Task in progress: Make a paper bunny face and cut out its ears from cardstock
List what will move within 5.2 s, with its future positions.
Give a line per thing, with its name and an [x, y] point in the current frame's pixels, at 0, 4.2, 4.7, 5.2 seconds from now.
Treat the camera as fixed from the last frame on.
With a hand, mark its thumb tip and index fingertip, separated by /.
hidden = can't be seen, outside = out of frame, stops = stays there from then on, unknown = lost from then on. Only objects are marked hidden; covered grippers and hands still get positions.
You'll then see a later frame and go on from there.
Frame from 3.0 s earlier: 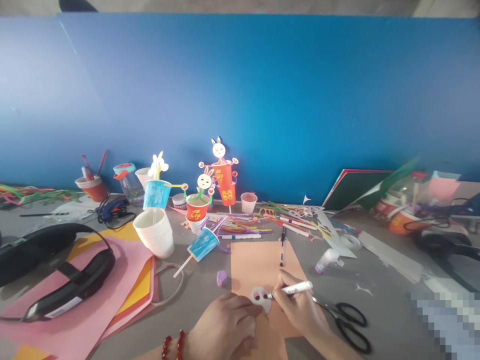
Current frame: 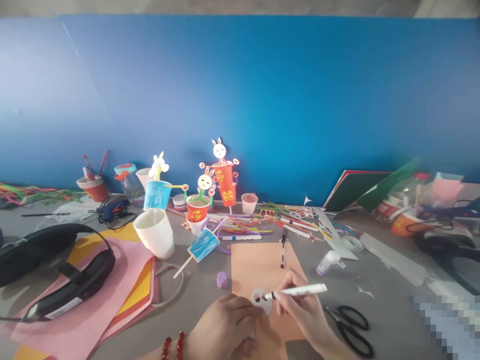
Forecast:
white marker: [296, 292] [400, 291] stops
black gel pen: [283, 248] [369, 325] [296, 295] [294, 302]
left hand: [260, 341]/[259, 340] [231, 333]/[228, 340] [252, 330]/[260, 325] [254, 337]/[260, 323]
right hand: [275, 289]/[285, 300] [341, 299]/[321, 296] [273, 294]/[281, 302] [272, 295]/[283, 309]

